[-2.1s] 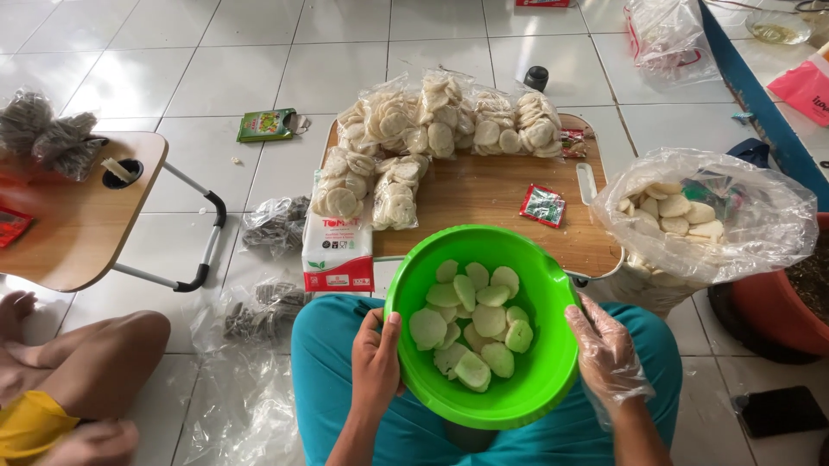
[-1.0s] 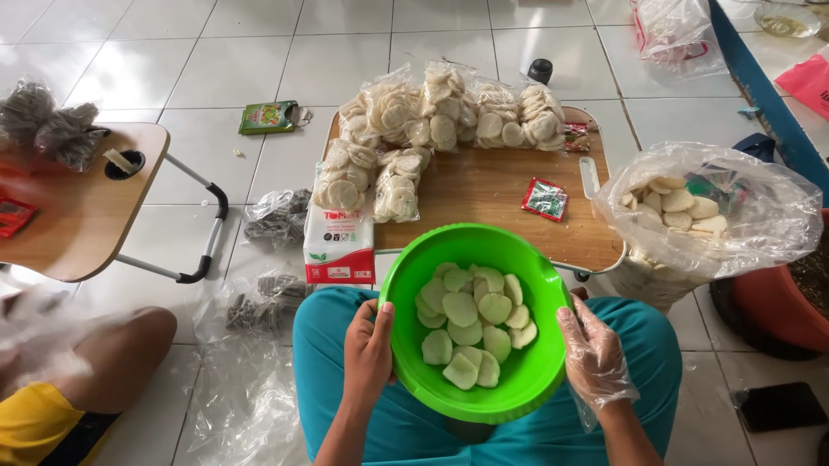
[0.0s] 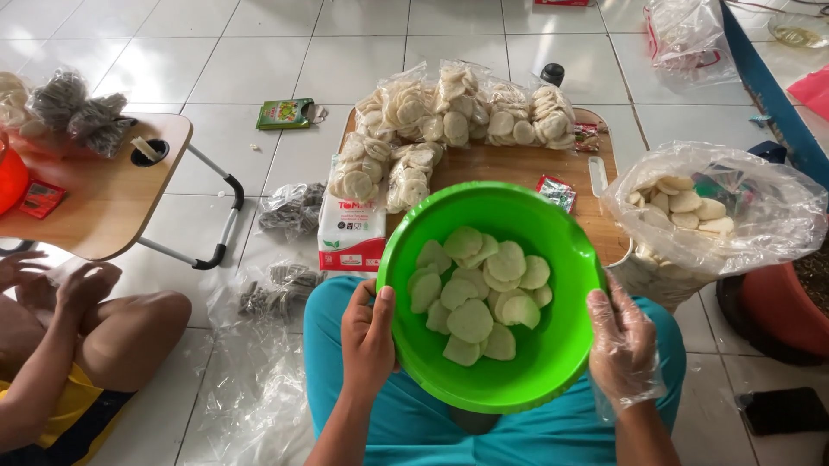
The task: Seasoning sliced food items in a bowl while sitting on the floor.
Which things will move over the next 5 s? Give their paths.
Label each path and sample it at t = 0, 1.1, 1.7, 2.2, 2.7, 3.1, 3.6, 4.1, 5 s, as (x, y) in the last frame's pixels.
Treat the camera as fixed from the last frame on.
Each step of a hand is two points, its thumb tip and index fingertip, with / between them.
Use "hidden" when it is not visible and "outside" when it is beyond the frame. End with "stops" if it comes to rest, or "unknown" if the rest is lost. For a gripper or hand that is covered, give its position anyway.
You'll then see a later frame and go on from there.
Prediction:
green plastic bowl: (491, 296) (486, 309) (494, 300) (494, 290) (489, 310) (490, 313) stops
pile of round white slices: (478, 294) (475, 318) (488, 291) (486, 278) (481, 304) (482, 306) stops
left hand: (387, 292)/(402, 292) (398, 293)/(409, 300) (407, 286)/(414, 295) (400, 279)/(412, 284) (404, 297)/(414, 300) (405, 299)/(415, 304) stops
right hand: (599, 298)/(602, 271) (578, 305)/(589, 292) (583, 296)/(588, 278) (590, 297)/(594, 273) (577, 305)/(583, 287) (578, 308)/(580, 287) stops

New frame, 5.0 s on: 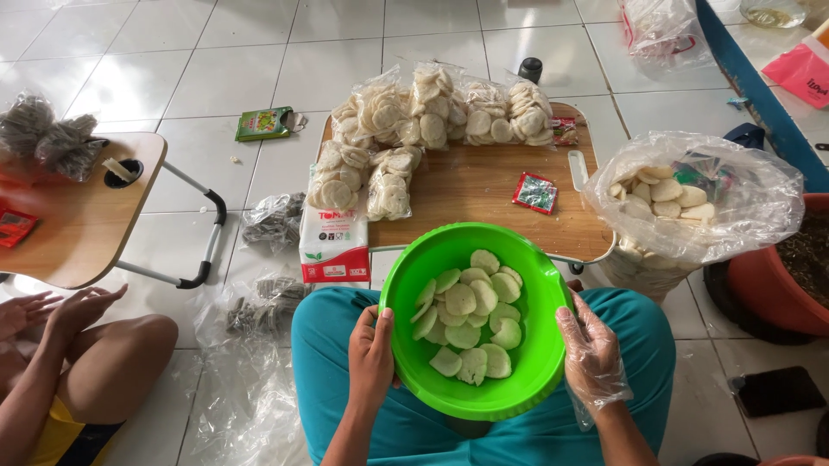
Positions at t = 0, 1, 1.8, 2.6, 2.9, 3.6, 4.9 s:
green plastic bowl: (477, 321) (479, 324) (469, 312) (476, 297) (483, 273) (468, 222) (465, 217)
pile of round white slices: (468, 316) (470, 318) (470, 313) (471, 297) (475, 264) (456, 234) (457, 234)
left hand: (389, 314)/(400, 317) (391, 315)/(402, 318) (379, 304)/(390, 304) (393, 292)/(399, 292) (387, 294)/(390, 294) (405, 228)/(405, 228) (408, 240)/(408, 231)
right hand: (564, 310)/(567, 289) (567, 314)/(573, 294) (561, 311)/(567, 285) (566, 292)/(574, 273) (587, 297)/(599, 264) (466, 283)/(462, 217) (484, 277)/(477, 217)

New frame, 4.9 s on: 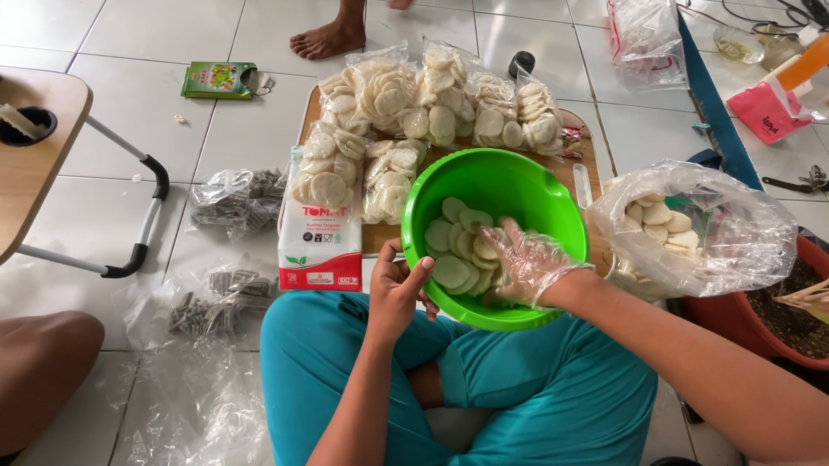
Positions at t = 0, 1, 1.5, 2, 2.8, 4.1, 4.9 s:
right hand: (493, 298)/(488, 231) (478, 249)/(472, 220) (501, 275)/(486, 220) (454, 267)/(447, 213) (488, 283)/(466, 223) (483, 305)/(476, 233) (469, 270)/(448, 226)

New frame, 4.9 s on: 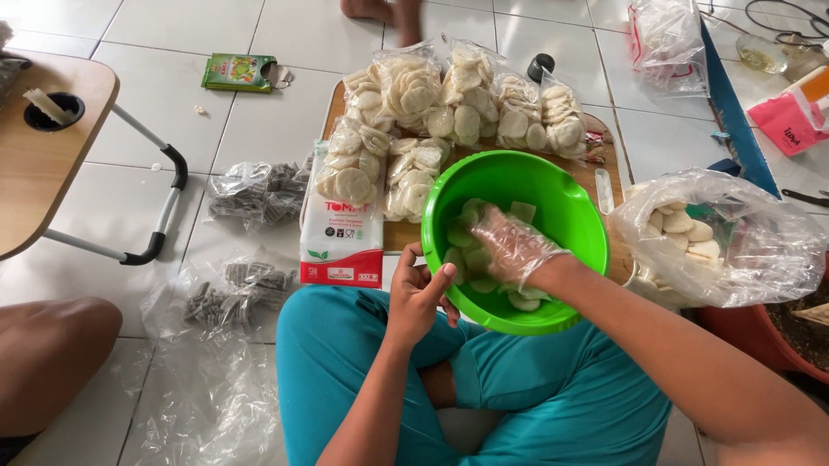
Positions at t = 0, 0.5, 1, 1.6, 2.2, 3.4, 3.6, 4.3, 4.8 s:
right hand: (490, 270)/(470, 225) (515, 296)/(503, 221) (495, 236)/(514, 195) (474, 268)/(470, 225) (474, 266)/(468, 216) (482, 259)/(476, 225) (481, 261)/(474, 226) (471, 264)/(464, 211) (474, 262)/(465, 213)

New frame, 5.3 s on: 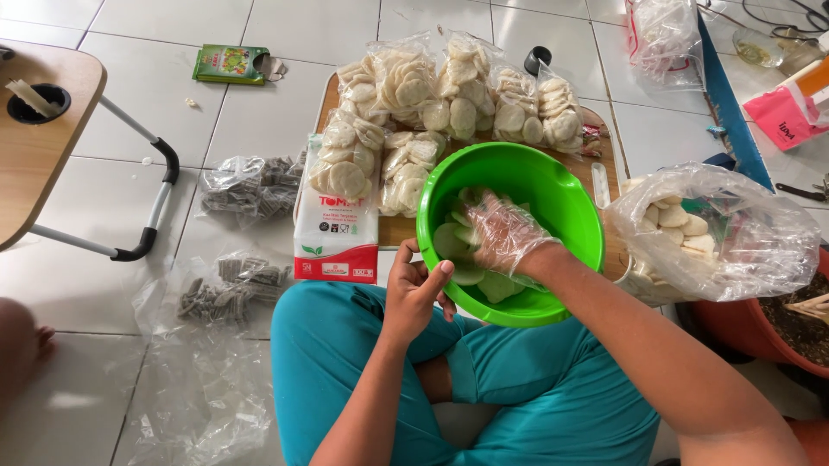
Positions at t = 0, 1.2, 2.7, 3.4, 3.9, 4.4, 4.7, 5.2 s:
pile of round white slices: (477, 249) (476, 249) (481, 251) (484, 254) (498, 246) (481, 250) (501, 258) (485, 253)
right hand: (471, 256)/(465, 210) (472, 256)/(470, 214) (493, 248)/(477, 213) (481, 286)/(475, 206) (518, 236)/(510, 204) (464, 275)/(452, 220) (510, 246)/(502, 220) (478, 302)/(468, 217)

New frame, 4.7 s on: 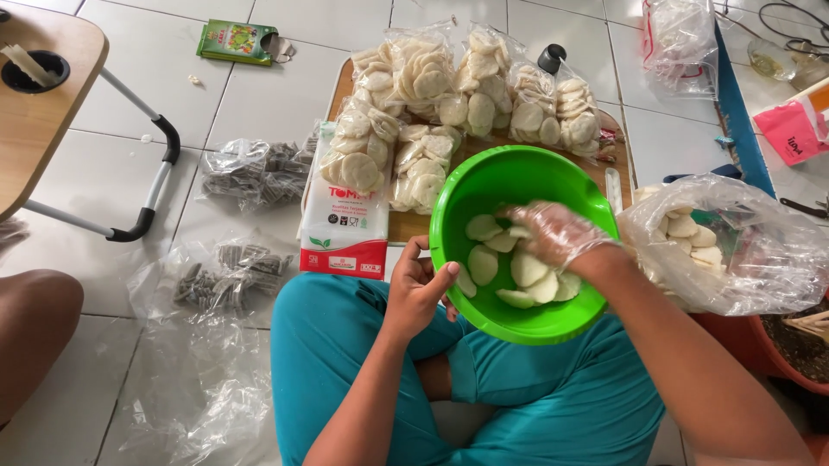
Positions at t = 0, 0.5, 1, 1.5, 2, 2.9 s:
green plastic bowl: (525, 245) (527, 240) (525, 235) (529, 227) (549, 218) (540, 222)
pile of round white slices: (514, 261) (499, 257) (517, 249) (518, 237) (545, 225) (528, 230)
left hand: (454, 267)/(450, 248) (455, 264)/(450, 245) (452, 262)/(446, 243) (454, 263)/(440, 237) (495, 290)/(451, 236) (484, 275)/(445, 240)
right hand: (524, 250)/(517, 223) (489, 306)/(482, 218) (527, 215)/(513, 176) (580, 203)/(582, 174) (645, 189)/(653, 190) (614, 202)/(619, 194)

